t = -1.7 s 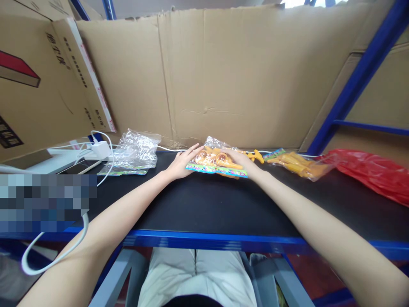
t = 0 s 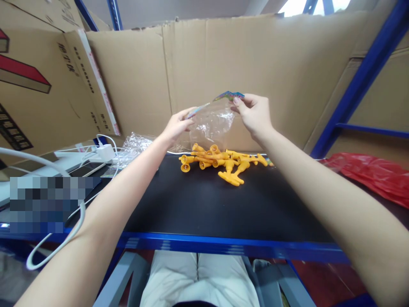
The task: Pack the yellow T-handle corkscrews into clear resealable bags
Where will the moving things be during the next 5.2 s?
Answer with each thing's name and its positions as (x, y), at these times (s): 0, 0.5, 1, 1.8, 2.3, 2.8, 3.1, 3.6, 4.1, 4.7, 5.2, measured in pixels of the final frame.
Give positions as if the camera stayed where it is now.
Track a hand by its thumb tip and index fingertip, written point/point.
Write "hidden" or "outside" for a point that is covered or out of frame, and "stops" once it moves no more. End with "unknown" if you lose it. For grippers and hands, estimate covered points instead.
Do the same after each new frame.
clear resealable bag with colorful header: (212, 119) (187, 111) (152, 154) (140, 151) stops
clear resealable bag with colorful header: (307, 168) (307, 168) (307, 168) (307, 168) (302, 168) (298, 168) (297, 168) (294, 165) (275, 151) (255, 149) (224, 163)
left hand: (194, 117)/(197, 108) (168, 116)/(171, 106) (144, 146)/(145, 147) (148, 157)/(143, 151) (150, 149)/(142, 148) (166, 149)/(165, 141) (186, 159)/(185, 154) (192, 162)/(191, 159) (194, 162)/(195, 160) (202, 165)/(205, 161) (203, 166)/(204, 157)
right hand: (233, 95)/(228, 101) (209, 141)/(199, 140) (228, 155)/(219, 153) (266, 148)/(265, 141) unknown

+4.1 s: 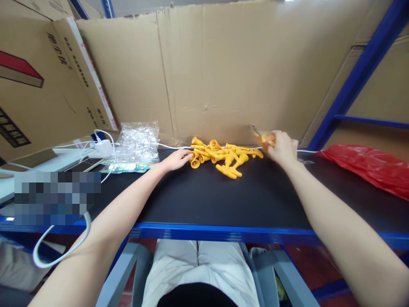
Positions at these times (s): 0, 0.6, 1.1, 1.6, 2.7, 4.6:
clear resealable bag with colorful header: (271, 142) (249, 137) (221, 154) (221, 156) (217, 149) (208, 109)
left hand: (193, 155)/(194, 154) (201, 159)/(204, 154) (201, 160)/(203, 151) (197, 156)/(201, 156) (197, 146)/(197, 143) unknown
right hand: (270, 144)/(271, 134) (255, 140)/(257, 127) (227, 159)/(227, 143) unknown

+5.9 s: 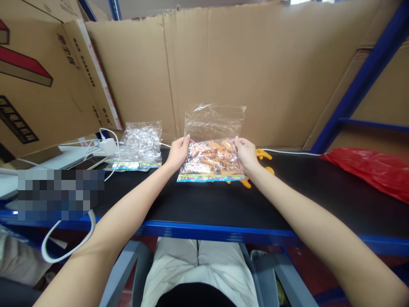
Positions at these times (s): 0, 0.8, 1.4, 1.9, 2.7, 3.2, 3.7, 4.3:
clear resealable bag with colorful header: (213, 145) (204, 141) (202, 141) (219, 125) (166, 128) (154, 137) (142, 144) (137, 142)
left hand: (190, 135)/(194, 144) (183, 135)/(187, 141) (182, 136)/(186, 141) (207, 154)/(206, 137) (161, 146)/(167, 144) unknown
right hand: (234, 135)/(233, 144) (225, 144)/(226, 149) (224, 144)/(226, 149) (235, 137)/(235, 140) (220, 160)/(216, 150) (218, 166)/(215, 156) (218, 166)/(215, 157) unknown

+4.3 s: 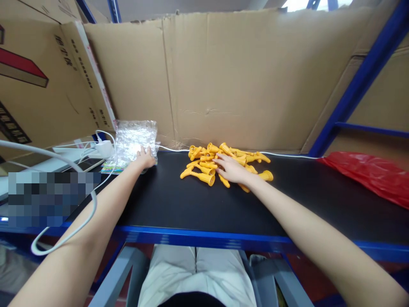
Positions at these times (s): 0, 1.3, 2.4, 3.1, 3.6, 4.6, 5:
left hand: (154, 158)/(148, 147) (120, 159)/(103, 155) (196, 178)/(199, 178) (201, 160)/(207, 158) (198, 157)/(198, 146) (193, 154)/(193, 144) (195, 155)/(195, 145)

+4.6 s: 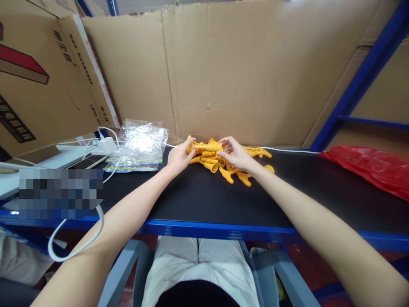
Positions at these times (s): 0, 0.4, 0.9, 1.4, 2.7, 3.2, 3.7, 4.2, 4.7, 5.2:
yellow T-handle corkscrew: (198, 147) (198, 147) (199, 148) (198, 148) (172, 151) (182, 151) (170, 147) (166, 148) stops
left hand: (195, 150)/(195, 139) (196, 150)/(196, 140) (198, 152)/(198, 142) (199, 153)/(199, 142) (172, 158)/(177, 150) (177, 160)/(181, 152) (171, 157)/(169, 150) (164, 156)/(165, 154) (173, 156)/(170, 155) (172, 152)/(172, 150)
right hand: (218, 152)/(220, 144) (220, 151)/(218, 142) (218, 155)/(215, 148) (217, 155)/(211, 146) (221, 154)/(219, 144) (220, 155)/(218, 149) stops

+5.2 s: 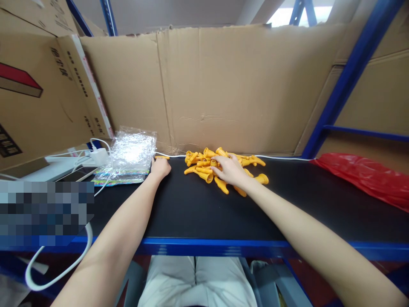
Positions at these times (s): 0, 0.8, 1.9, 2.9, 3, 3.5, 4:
yellow T-handle corkscrew: hidden hidden (257, 159) (257, 159) (256, 159) (256, 159) (257, 148)
left hand: (167, 162)/(167, 160) (202, 166)/(207, 157) (200, 165)/(206, 158) (200, 164)/(206, 158) (200, 164)/(206, 158) (200, 164)/(206, 157) (196, 159)/(204, 151)

